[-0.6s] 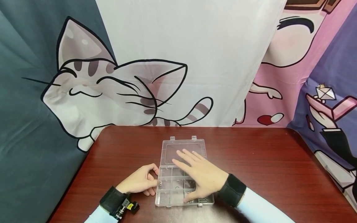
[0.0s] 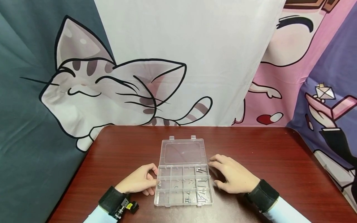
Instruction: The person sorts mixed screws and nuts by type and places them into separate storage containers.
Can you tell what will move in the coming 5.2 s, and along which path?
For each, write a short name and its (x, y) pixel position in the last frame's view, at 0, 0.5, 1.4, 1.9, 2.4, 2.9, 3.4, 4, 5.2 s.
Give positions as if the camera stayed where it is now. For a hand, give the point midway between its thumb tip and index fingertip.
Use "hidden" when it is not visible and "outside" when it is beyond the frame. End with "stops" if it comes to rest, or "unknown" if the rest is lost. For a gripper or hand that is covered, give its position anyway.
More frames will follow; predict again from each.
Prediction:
small metal nut: hidden (212, 175) (213, 176) (206, 169) (174, 174) (159, 182) hidden hidden hidden
right hand: (206, 173) (206, 179) (209, 178) (203, 169) (173, 175) (158, 180) (149, 188) (171, 181) (219, 186)

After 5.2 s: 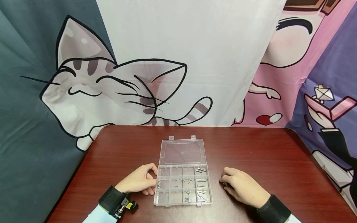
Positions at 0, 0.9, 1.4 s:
small metal nut: (224, 184) (215, 185) (196, 190)
right hand: (218, 186) (213, 186) (195, 191)

